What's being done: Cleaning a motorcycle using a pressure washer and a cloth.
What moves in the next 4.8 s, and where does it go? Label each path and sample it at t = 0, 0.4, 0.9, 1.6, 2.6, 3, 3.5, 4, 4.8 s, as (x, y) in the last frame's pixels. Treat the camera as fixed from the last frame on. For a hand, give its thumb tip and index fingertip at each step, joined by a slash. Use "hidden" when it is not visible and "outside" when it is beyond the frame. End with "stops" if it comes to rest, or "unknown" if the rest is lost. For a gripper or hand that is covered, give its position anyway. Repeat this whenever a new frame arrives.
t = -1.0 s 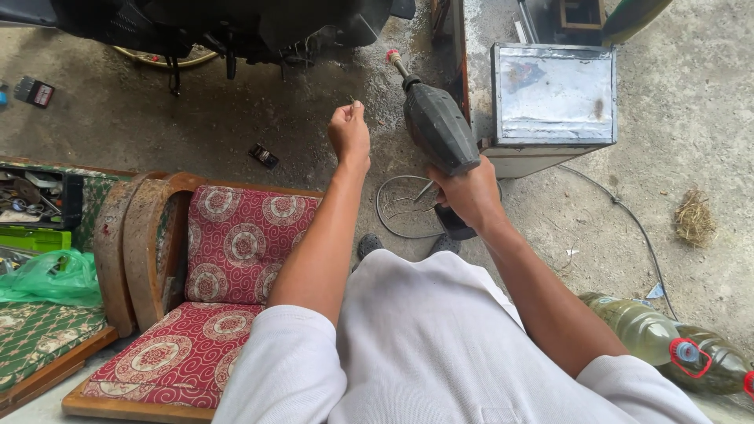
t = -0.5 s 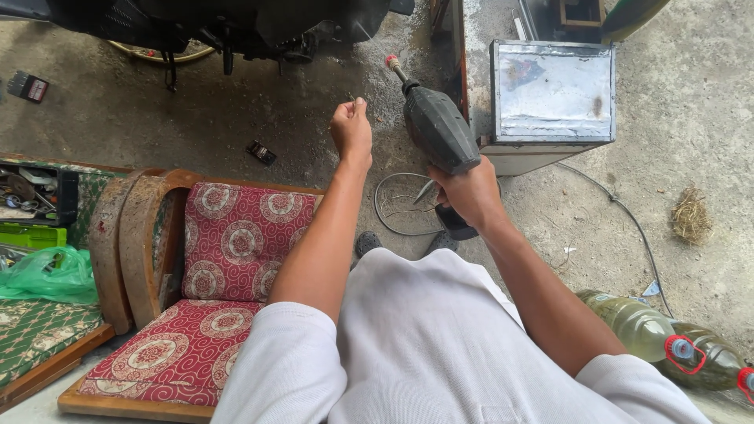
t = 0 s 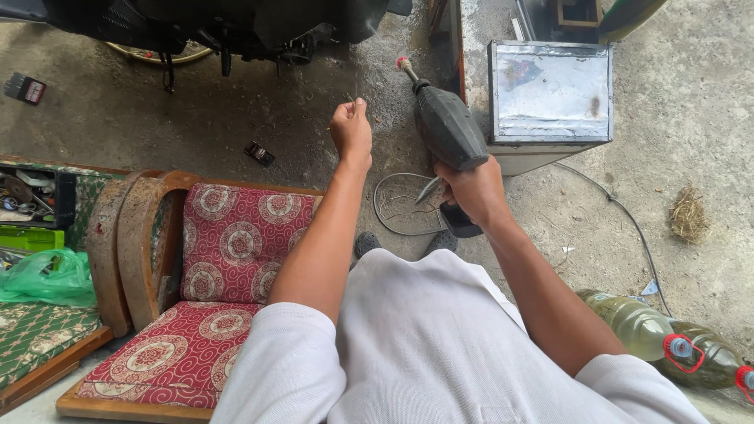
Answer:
black cordless pressure washer gun: (450, 130) (472, 104) (464, 113) (465, 119) (471, 118) (492, 108) (525, 102) (546, 95) (589, 44)
left hand: (359, 98)/(363, 107) (361, 96)/(365, 105) (364, 96)/(367, 104) (367, 95)/(370, 104) (369, 89)/(370, 98) (372, 88)/(372, 96) (387, 85)/(386, 94) (398, 83)/(397, 91) (415, 70)/(413, 79)
right hand: (439, 166)/(441, 169) (455, 145)/(456, 148) (451, 151)/(452, 155) (450, 157)/(452, 162) (463, 160)/(471, 161) (480, 153)/(484, 158) (510, 145)/(509, 147) (528, 138)/(528, 139) (564, 93)/(561, 86)

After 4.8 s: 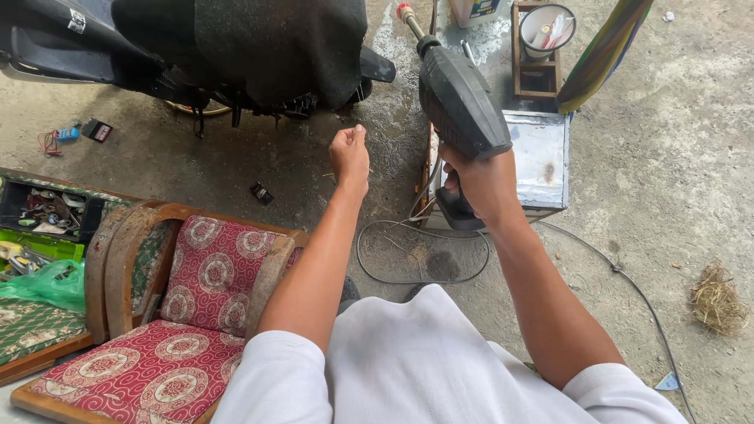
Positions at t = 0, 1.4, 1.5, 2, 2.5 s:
black cordless pressure washer gun: (462, 105) (456, 143) (456, 145) (457, 140) (451, 143)
right hand: (443, 150)/(443, 144) (445, 183)/(446, 184) (444, 182)/(447, 185) (445, 179)/(447, 182) (440, 181)/(441, 183)

